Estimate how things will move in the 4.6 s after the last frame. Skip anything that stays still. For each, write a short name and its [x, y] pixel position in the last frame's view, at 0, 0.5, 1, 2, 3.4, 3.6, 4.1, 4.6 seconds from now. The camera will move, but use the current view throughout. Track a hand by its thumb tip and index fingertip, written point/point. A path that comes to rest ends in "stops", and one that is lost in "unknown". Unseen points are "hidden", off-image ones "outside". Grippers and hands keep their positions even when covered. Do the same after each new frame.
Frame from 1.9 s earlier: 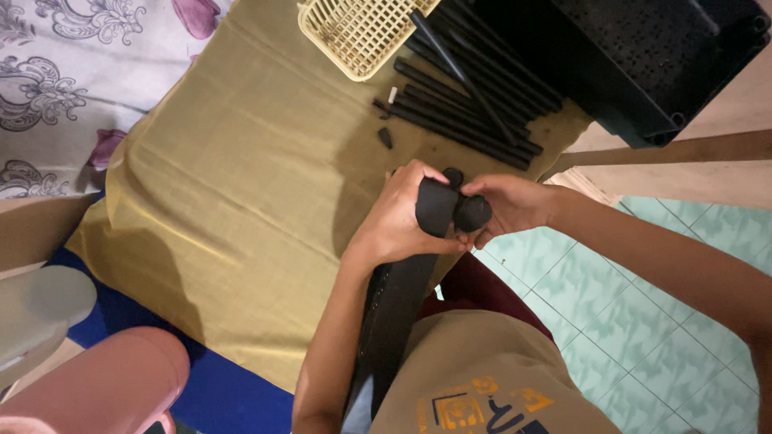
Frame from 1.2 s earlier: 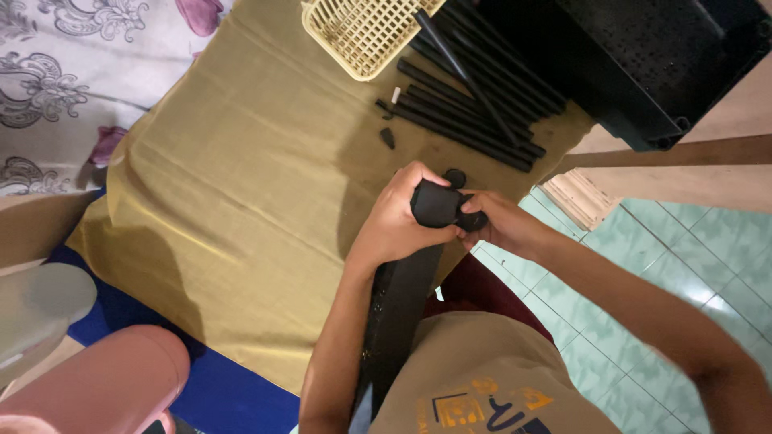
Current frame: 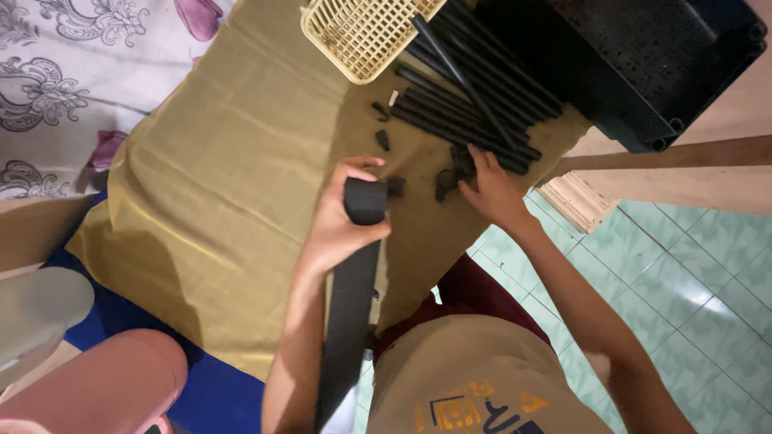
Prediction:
black perforated plastic tray: [352, 295] [347, 270] [394, 207] [354, 256] [355, 263] [366, 261] [383, 285] [379, 292]
black caster wheel: [396, 187] [439, 191] [475, 149] [448, 170] [460, 186] [481, 179] [511, 239] [497, 246]
black caster wheel: hidden [353, 332] hidden hidden hidden hidden [380, 151] [379, 155]
left hand: [388, 222]/[374, 178] [356, 249]/[352, 197] [357, 328]/[361, 290] [400, 183]/[413, 152] [406, 193]/[420, 164] [425, 198]/[438, 165] [459, 249]/[467, 220] [451, 258]/[449, 231]
right hand: [461, 182]/[471, 144] [469, 156]/[458, 181] [474, 129]/[449, 158] [433, 183]/[419, 177] [434, 200]/[450, 161] [447, 213]/[446, 199] [480, 249]/[490, 257] [470, 264]/[491, 281]

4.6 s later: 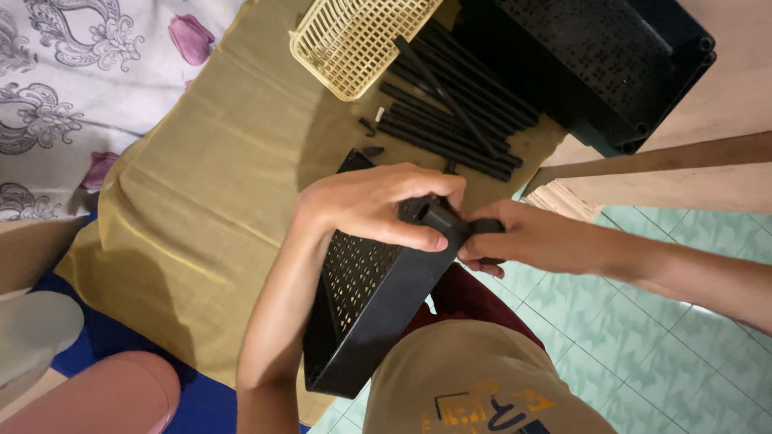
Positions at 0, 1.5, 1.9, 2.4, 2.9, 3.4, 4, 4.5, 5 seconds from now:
black perforated plastic tray: [374, 283] [379, 277] [388, 282] [384, 282] [378, 299] [403, 304] [396, 287] [391, 275] [386, 259]
black caster wheel: [485, 237] [479, 226] [493, 230] [478, 223] [486, 271] [495, 278] [499, 285] [497, 296] [492, 307]
black caster wheel: [372, 153] hidden hidden hidden [388, 157] [407, 155] [400, 151] [383, 146] [377, 139]
left hand: [441, 248]/[439, 223] [439, 232]/[441, 206] [446, 251]/[455, 207] [432, 249]/[437, 200] [433, 277]/[451, 231] [454, 287]/[470, 248] [458, 303]/[464, 266] [460, 311]/[468, 270] [454, 319]/[462, 276]
right hand: [460, 256]/[480, 272] [457, 249]/[463, 226] [470, 220]/[463, 259] [472, 242]/[455, 234] [463, 269]/[472, 290] [476, 288]/[471, 302] [480, 306]/[469, 309] [483, 313]/[471, 293] [473, 328]/[475, 295]

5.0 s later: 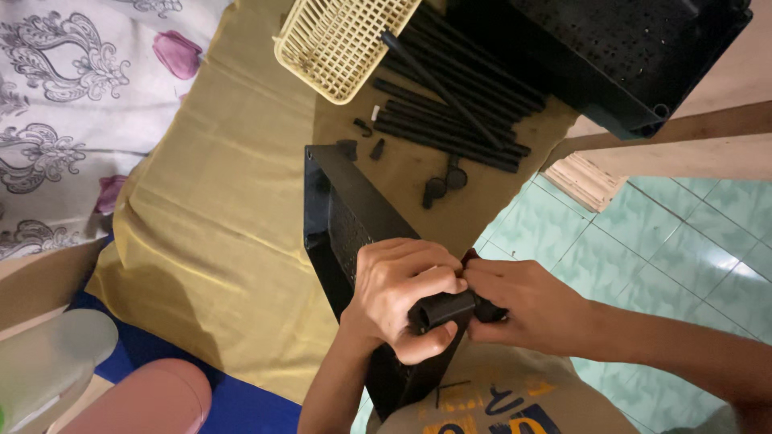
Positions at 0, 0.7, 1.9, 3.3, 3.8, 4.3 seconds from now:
black perforated plastic tray: [368, 271] [365, 266] [374, 247] [306, 256] [296, 274] [307, 282]
black caster wheel: [489, 309] [485, 306] [479, 334] [449, 188] [456, 172] [472, 182]
black caster wheel: [346, 149] [349, 154] [381, 146] [275, 142] [346, 124] [345, 147]
left hand: [443, 328]/[448, 283] [440, 326]/[440, 284] [438, 366]/[448, 317] [370, 288]/[373, 250] [153, 348]/[234, 305] [158, 327]/[204, 307]
right hand: [470, 331]/[469, 297] [459, 324]/[467, 287] [472, 365]/[497, 351] [442, 201]/[447, 177] [457, 197]/[450, 158] [476, 169]/[484, 177]

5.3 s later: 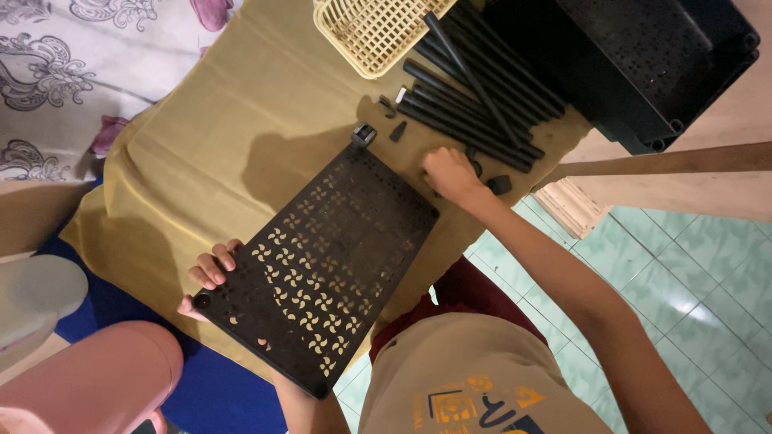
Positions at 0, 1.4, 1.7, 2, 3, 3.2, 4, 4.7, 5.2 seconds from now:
black perforated plastic tray: [320, 265] [315, 256] [321, 247] [343, 254] [324, 264] [317, 270] [334, 265] [362, 271] [355, 272]
black caster wheel: [363, 135] [402, 151] [414, 150] [415, 177] [426, 182] [430, 179] [433, 196] [446, 210] [457, 215]
left hand: [182, 297]/[216, 289] [252, 351]/[218, 299] [285, 364]/[245, 305] [316, 356]/[307, 304] [398, 204]/[409, 168] [395, 208]/[410, 170] [421, 211]/[413, 171] [433, 216]/[423, 174] [432, 229]/[425, 191]
right hand: [429, 175]/[429, 171] [473, 218]/[488, 162] [417, 161]/[416, 137] [404, 162]/[402, 163] [417, 196]/[425, 207] [423, 197]/[433, 193] [430, 173]/[421, 204] [444, 185]/[426, 195] [435, 216]/[444, 216]

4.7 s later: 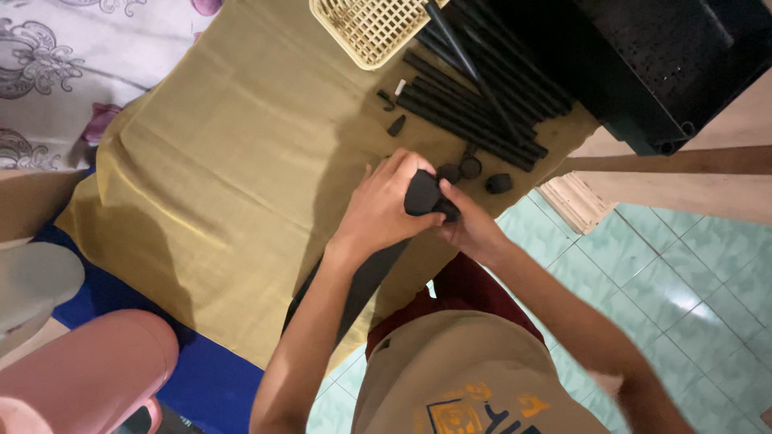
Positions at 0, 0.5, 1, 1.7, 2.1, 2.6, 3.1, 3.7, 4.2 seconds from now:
black caster wheel: [448, 209] [459, 216] [461, 220] [460, 212] [454, 215] [466, 204] [468, 222] [468, 226] [458, 229]
left hand: [437, 219]/[427, 175] [435, 232]/[429, 193] [438, 231]/[432, 194] [435, 226]/[431, 186] [442, 219]/[435, 184] [445, 220]/[432, 188] [449, 240]/[436, 195] [439, 240]/[435, 198] [438, 235]/[432, 198]
right hand: [447, 184]/[427, 193] [437, 216]/[446, 215] [433, 223]/[450, 212] [450, 227]/[452, 197] [450, 201]/[435, 219] [442, 182]/[445, 212] [450, 220]/[454, 235] [446, 228]/[454, 237] [434, 229]/[452, 226]

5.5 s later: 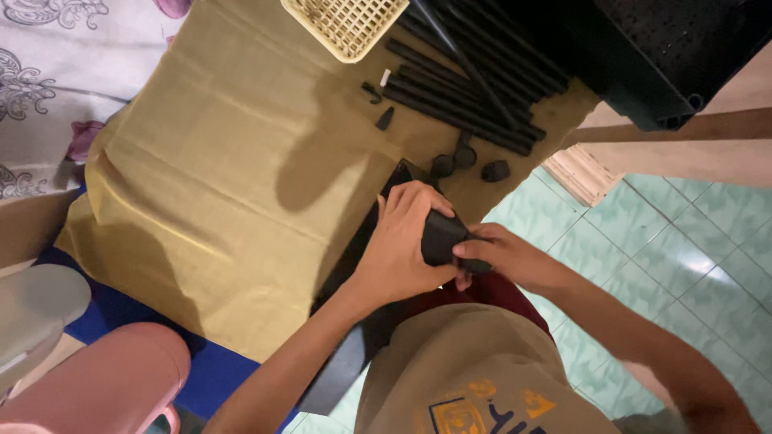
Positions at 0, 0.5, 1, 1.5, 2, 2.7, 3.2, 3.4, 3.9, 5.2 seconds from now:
black perforated plastic tray: [368, 295] [424, 292] [389, 275] [363, 259] [350, 262] [353, 248] [353, 234] stops
black caster wheel: [495, 171] [495, 171] [495, 171] hidden hidden [490, 166] [482, 154] stops
black caster wheel: [475, 257] [530, 254] [601, 221] [504, 138] [405, 153] stops
left hand: [452, 268]/[444, 213] [477, 281]/[468, 231] [425, 236]/[403, 191] [450, 255]/[452, 211] [463, 273]/[480, 256] [463, 260]/[478, 245] [532, 234]/[545, 201] [530, 178]/[520, 181] [448, 116]/[446, 121] [372, 166]/[371, 154]
right hand: [456, 249]/[450, 260] [477, 280]/[503, 272] [526, 256]/[538, 249] [467, 162]/[484, 137] [477, 172]/[476, 156] [484, 181]/[487, 151] [499, 222]/[490, 204] [523, 226]/[519, 202] [538, 195]/[534, 180] [494, 107]/[500, 89]

